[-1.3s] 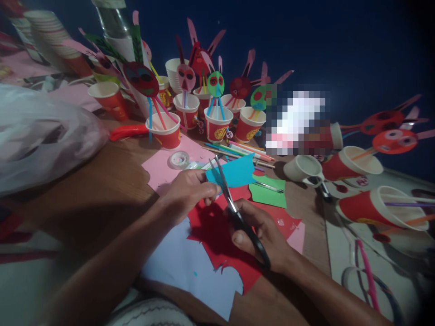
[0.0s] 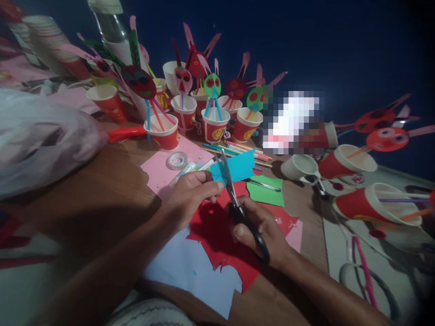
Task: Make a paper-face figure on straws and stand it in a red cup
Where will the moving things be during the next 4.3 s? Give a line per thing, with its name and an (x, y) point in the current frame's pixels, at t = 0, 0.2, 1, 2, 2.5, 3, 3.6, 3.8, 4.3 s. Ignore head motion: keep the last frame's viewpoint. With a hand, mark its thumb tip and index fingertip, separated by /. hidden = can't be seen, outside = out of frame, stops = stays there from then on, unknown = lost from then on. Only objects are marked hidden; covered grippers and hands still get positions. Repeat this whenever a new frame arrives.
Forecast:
black-handled scissors: (235, 200) (232, 202) (229, 205) stops
turquoise paper piece: (235, 168) (234, 171) (233, 178) (233, 181) (233, 178) (235, 176) (236, 180) (234, 177) (233, 182)
left hand: (225, 188)/(219, 190) (221, 184)/(216, 191) (217, 188)/(218, 190) (216, 189)/(215, 191) (217, 187)/(216, 189) (220, 182)/(213, 187) (218, 186)/(213, 190) (218, 188)/(215, 191) (214, 190)/(210, 192)
right hand: (228, 233)/(230, 216) (228, 236)/(229, 220) (225, 241)/(228, 225) (223, 241)/(227, 224) (224, 240)/(229, 224) (224, 241)/(229, 224) (225, 242)/(229, 224) (225, 240)/(228, 224) (226, 237)/(226, 224)

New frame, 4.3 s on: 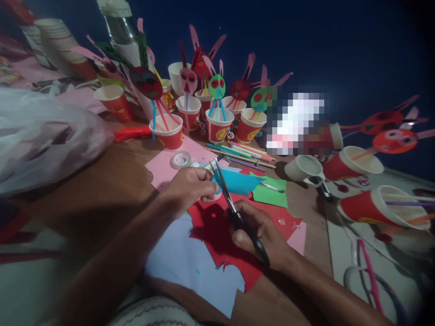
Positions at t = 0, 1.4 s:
left hand: (219, 189)/(214, 192) (230, 184)/(219, 187)

